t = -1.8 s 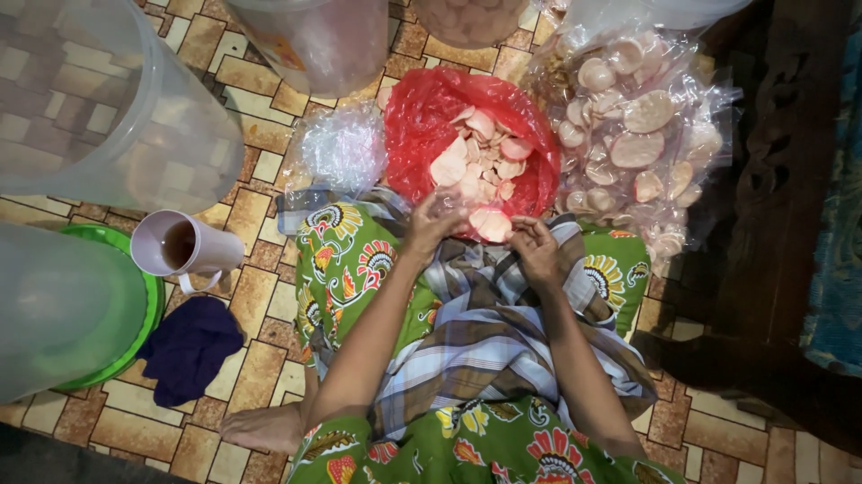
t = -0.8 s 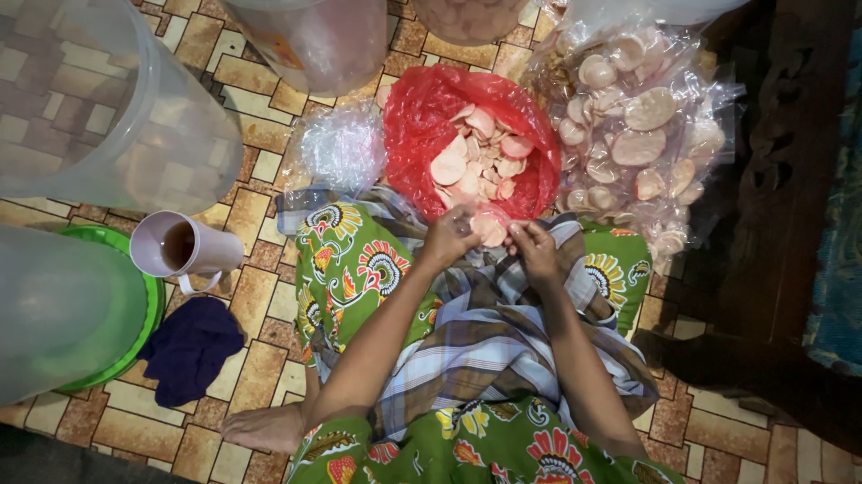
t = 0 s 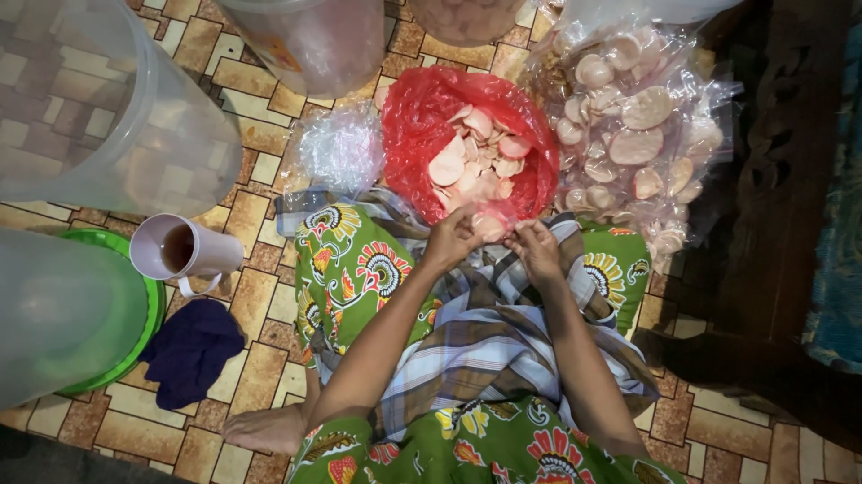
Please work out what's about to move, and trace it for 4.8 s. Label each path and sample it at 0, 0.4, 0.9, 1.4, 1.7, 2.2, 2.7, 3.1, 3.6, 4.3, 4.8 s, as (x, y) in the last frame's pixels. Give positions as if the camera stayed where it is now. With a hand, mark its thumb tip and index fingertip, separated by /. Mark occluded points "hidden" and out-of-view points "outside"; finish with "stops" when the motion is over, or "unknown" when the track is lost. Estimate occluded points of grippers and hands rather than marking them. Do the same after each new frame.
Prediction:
pink-edged oval cracker: (489, 226) (489, 220) (487, 211) (484, 218) (483, 221) (478, 232) (489, 235) (482, 258) (483, 262) (482, 270) (485, 257)
small clear plastic bag: (486, 215) (486, 210) (485, 211) (484, 217) (483, 220) (482, 228) (486, 236) (481, 253) (482, 257) (482, 266) (481, 256)
left hand: (483, 240)/(474, 210) (481, 241)/(473, 212) (488, 250)/(477, 210) (463, 212)/(460, 202) (461, 216)/(453, 197) (466, 225)/(458, 210) (473, 237)/(465, 221) (471, 226)/(470, 217) (475, 234)/(477, 227) (483, 242)/(484, 234) (472, 225)/(472, 215)
right hand: (516, 224)/(516, 224) (516, 224)/(518, 224) (516, 225)/(519, 224) (515, 226)/(518, 226) (519, 221)/(521, 221) (508, 223)/(513, 217) (517, 223)/(520, 223) (503, 229)/(509, 227) (493, 233)/(494, 225) (490, 240)/(489, 233) (499, 233)/(500, 227)

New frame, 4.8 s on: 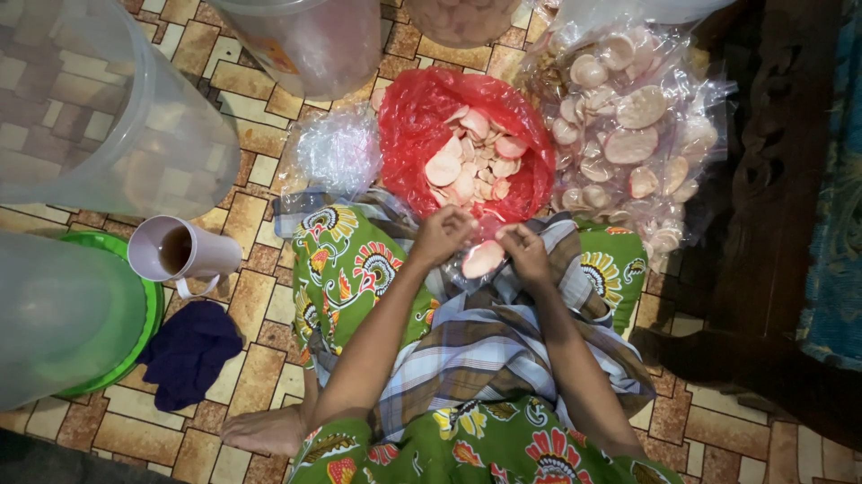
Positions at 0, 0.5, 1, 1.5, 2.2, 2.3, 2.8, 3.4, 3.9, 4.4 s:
pink-edged oval cracker: (482, 258) (596, 184) (555, 204) (555, 204) (555, 204) (555, 204) (587, 213) (571, 198) stops
small clear plastic bag: (478, 257) (596, 188) (562, 205) (562, 205) (562, 205) (562, 205) (590, 212) (574, 198) stops
left hand: (470, 226)/(469, 216) (445, 202)/(445, 199) (361, 185)/(360, 180) (353, 171)/(343, 163) (346, 175)/(349, 182) (340, 175)/(343, 180) (340, 184)/(332, 180) (344, 203)/(340, 202) (330, 221)/(324, 219) (352, 204)/(346, 203)
right hand: (497, 234)/(498, 228) (634, 204)/(636, 204) (640, 229)/(677, 216) (517, 226)/(514, 224) (548, 227)/(553, 223) (564, 230)/(571, 220) (590, 230)/(594, 218) (675, 235)/(694, 228) (674, 233)/(677, 236) (657, 246)/(696, 263)

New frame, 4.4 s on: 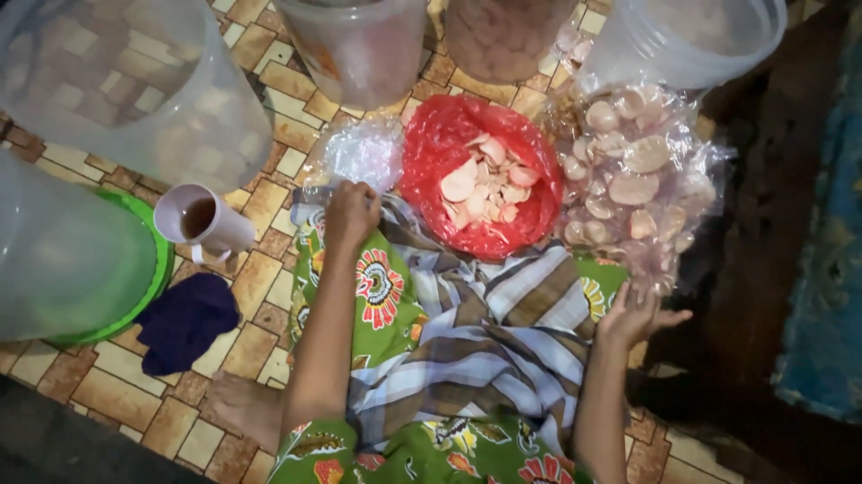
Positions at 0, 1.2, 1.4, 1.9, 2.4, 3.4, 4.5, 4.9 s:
small clear plastic bag: hidden hidden hidden hidden (391, 179) (481, 236) stops
left hand: (377, 203)/(372, 201) (381, 185)/(371, 187) (378, 175)/(369, 179) (347, 164)/(344, 158) (385, 167)/(385, 171) (472, 226)/(468, 218) (467, 215)/(463, 201) (465, 223)/(462, 218)
right hand: (656, 288)/(691, 309) (437, 330)/(436, 310) (440, 347)/(442, 325) (442, 332)/(442, 323) (452, 295)/(447, 284) (504, 243)/(502, 241) (494, 249)/(495, 246) (498, 248)/(498, 242)

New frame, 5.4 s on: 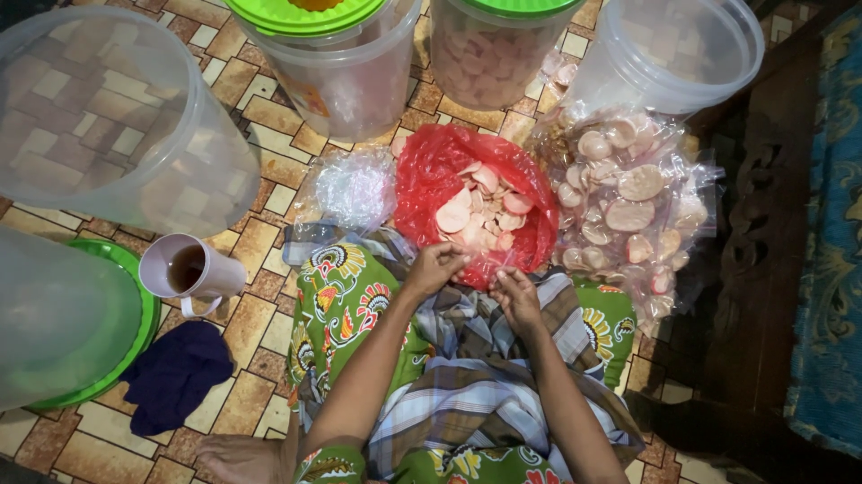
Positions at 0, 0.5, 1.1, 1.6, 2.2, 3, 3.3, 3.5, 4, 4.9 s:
left hand: (466, 260)/(468, 252) (460, 262)/(462, 257) (460, 251)/(458, 246) (455, 244)/(450, 237) (485, 274)/(484, 265) (483, 276)/(482, 273) (483, 273)/(482, 271) (489, 278)/(488, 274) (473, 252)/(465, 238) (470, 258)/(465, 236)
right hand: (500, 273)/(499, 269) (504, 272)/(504, 268) (494, 278)/(492, 275) (490, 278)/(487, 273) (486, 277)/(487, 274) (481, 283)/(484, 278) (493, 272)/(498, 269) (496, 271)/(502, 269) (505, 275)/(513, 269) (497, 281)/(499, 274)

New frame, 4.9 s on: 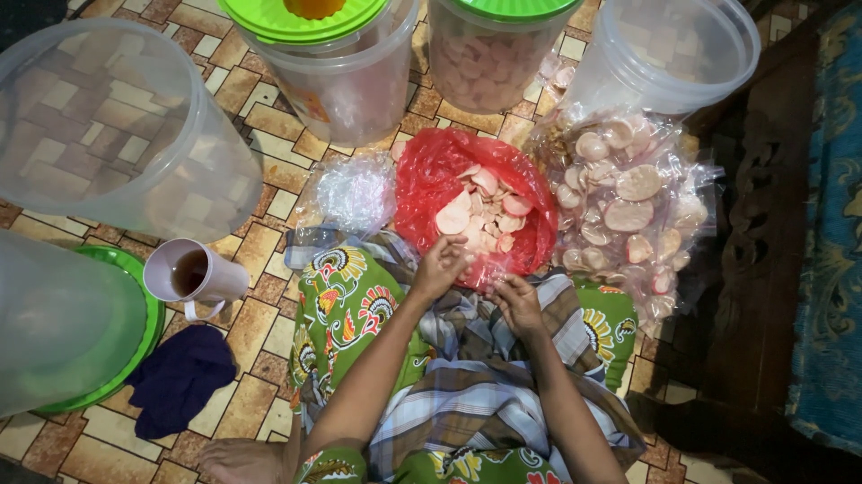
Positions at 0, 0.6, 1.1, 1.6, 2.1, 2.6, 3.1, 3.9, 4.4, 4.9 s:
left hand: (469, 260)/(464, 238) (463, 255)/(455, 235) (466, 256)/(463, 239) (474, 280)/(475, 265) (473, 284)/(476, 270) (469, 279)/(471, 272) (465, 270)/(462, 265) stops
right hand: (498, 284)/(499, 277) (489, 285)/(491, 275) (490, 285)/(490, 276) (485, 287)/(483, 277) (485, 287)/(479, 274) (485, 287)/(481, 277) (481, 291)/(482, 276) (482, 287)/(481, 281) (485, 281)/(484, 278) (487, 279)/(486, 276)

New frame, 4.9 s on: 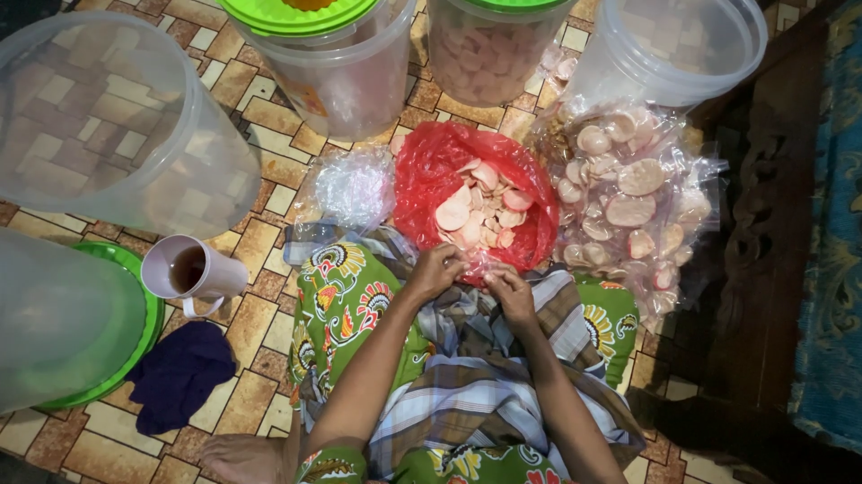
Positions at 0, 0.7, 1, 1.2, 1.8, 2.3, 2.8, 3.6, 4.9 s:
small clear plastic bag: (475, 265) (435, 229) (426, 230) (425, 227) (435, 234) (468, 259) (478, 265) (484, 267) (487, 268)
pale round cracker: hidden hidden hidden (481, 235) (477, 237) (495, 270) stops
left hand: (467, 269)/(467, 263) (426, 227)/(423, 224) (421, 226)/(419, 224) (419, 225)/(416, 222) (430, 232)/(428, 227) (456, 258)/(460, 253) (467, 270)/(471, 263) (475, 280)/(479, 262) (481, 279)/(486, 261)
right hand: (488, 275)/(487, 272) (514, 253)/(515, 244) (496, 231)/(496, 223) (482, 231)/(479, 223) (489, 235)/(493, 230) (505, 266)/(510, 260) (502, 266)/(506, 258) (502, 268)/(506, 257) (492, 274)/(496, 269)

